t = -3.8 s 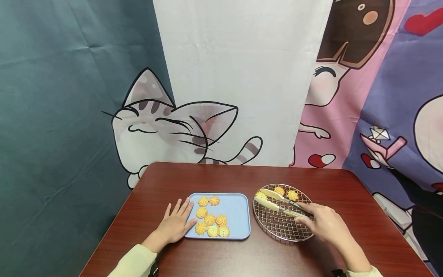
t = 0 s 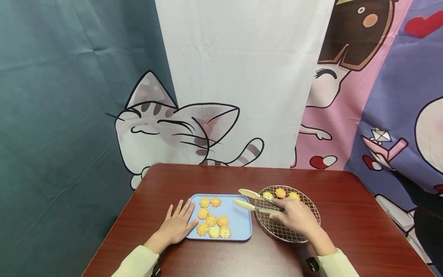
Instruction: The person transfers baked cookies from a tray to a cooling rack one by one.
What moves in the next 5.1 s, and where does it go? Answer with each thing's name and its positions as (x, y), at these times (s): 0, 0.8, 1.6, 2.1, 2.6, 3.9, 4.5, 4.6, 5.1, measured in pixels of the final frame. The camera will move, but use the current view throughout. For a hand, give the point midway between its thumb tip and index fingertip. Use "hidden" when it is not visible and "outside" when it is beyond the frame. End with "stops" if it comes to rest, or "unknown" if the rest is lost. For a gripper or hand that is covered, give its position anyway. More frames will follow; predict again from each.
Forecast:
metal tongs with cream tips: (263, 205) (249, 207) (242, 208) (240, 208) (239, 207) (242, 207) (252, 210) (252, 211) (260, 210)
golden star-shaped cookie: (216, 202) (216, 202) (216, 202) (216, 202) (216, 202) (219, 200) (227, 201) (229, 201) (237, 200)
right hand: (271, 209) (256, 211) (248, 211) (247, 210) (245, 210) (250, 211) (260, 215) (261, 216) (271, 218)

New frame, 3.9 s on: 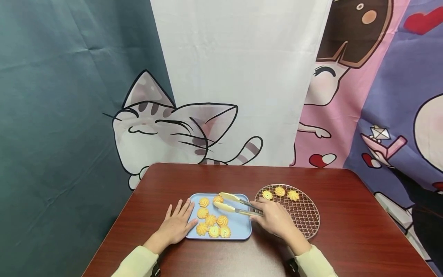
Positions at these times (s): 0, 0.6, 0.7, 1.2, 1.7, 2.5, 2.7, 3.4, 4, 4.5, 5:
metal tongs with cream tips: (242, 207) (251, 210) (251, 210) (260, 210) (271, 211) (284, 212) (285, 213) (285, 213) (283, 212) (273, 211) (261, 209)
golden star-shaped cookie: (218, 200) (226, 201) (228, 201) (236, 200) (247, 200) (260, 200) (262, 201) stops
right hand: (250, 211) (259, 215) (261, 215) (270, 218) (282, 219) (295, 221) (297, 221) (297, 222) (296, 220) (282, 216) (270, 214)

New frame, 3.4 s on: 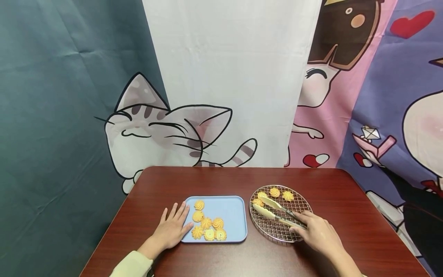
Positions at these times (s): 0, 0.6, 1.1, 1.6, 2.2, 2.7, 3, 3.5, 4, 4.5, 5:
metal tongs with cream tips: (280, 214) (278, 213) (269, 212) (257, 210) (246, 209) (238, 210) (234, 208) (227, 207) (222, 206) stops
right hand: (292, 222) (291, 220) (278, 217) (265, 215) (254, 214) (246, 212) (242, 212) (233, 210) (228, 209) (226, 206) (226, 206)

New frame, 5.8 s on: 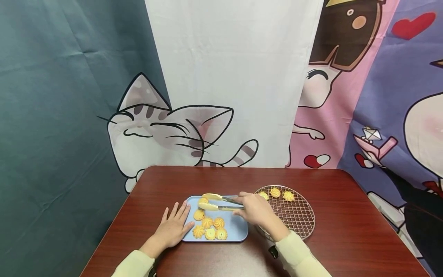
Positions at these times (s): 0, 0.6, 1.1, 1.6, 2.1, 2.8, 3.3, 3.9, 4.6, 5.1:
metal tongs with cream tips: (224, 204) (231, 211) (240, 213) (249, 216) (259, 217) (275, 218) (286, 218) (292, 217) stops
golden swirl cookie: (204, 202) (208, 206) (216, 208) (225, 210) (235, 208) (250, 208) (261, 206) (268, 206) (271, 206) (272, 205)
right hand: (231, 208) (238, 215) (248, 219) (258, 223) (269, 224) (287, 226) (298, 226) (304, 226) (306, 224) (306, 223)

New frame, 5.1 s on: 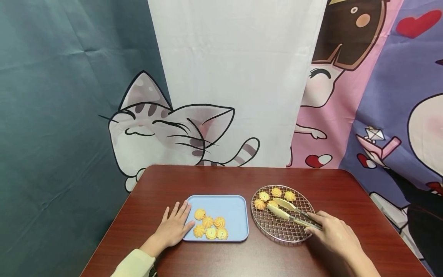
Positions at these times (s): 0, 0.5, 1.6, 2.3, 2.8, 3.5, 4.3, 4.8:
metal tongs with cream tips: (296, 215) (294, 213) (272, 216) (262, 222) (254, 225) (246, 224) (244, 220) (243, 220)
right hand: (307, 224) (306, 221) (282, 224) (272, 228) (264, 230) (253, 228) (251, 223) (250, 223)

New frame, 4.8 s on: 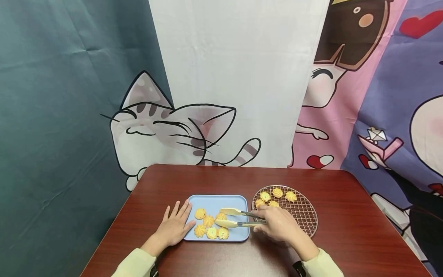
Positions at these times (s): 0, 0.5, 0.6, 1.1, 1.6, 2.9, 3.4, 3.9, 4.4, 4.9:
metal tongs with cream tips: (244, 220) (245, 220) (246, 220) (253, 218) (261, 219) (288, 218) (297, 218) (304, 219) (308, 220) (312, 220)
golden swirl cookie: (221, 218) (221, 217) (222, 216) (228, 213) (235, 211) (261, 205) (271, 205) (278, 206) (282, 207) (287, 207)
right hand: (251, 223) (252, 223) (253, 224) (262, 223) (272, 224) (300, 225) (309, 227) (317, 228) (321, 230) (324, 230)

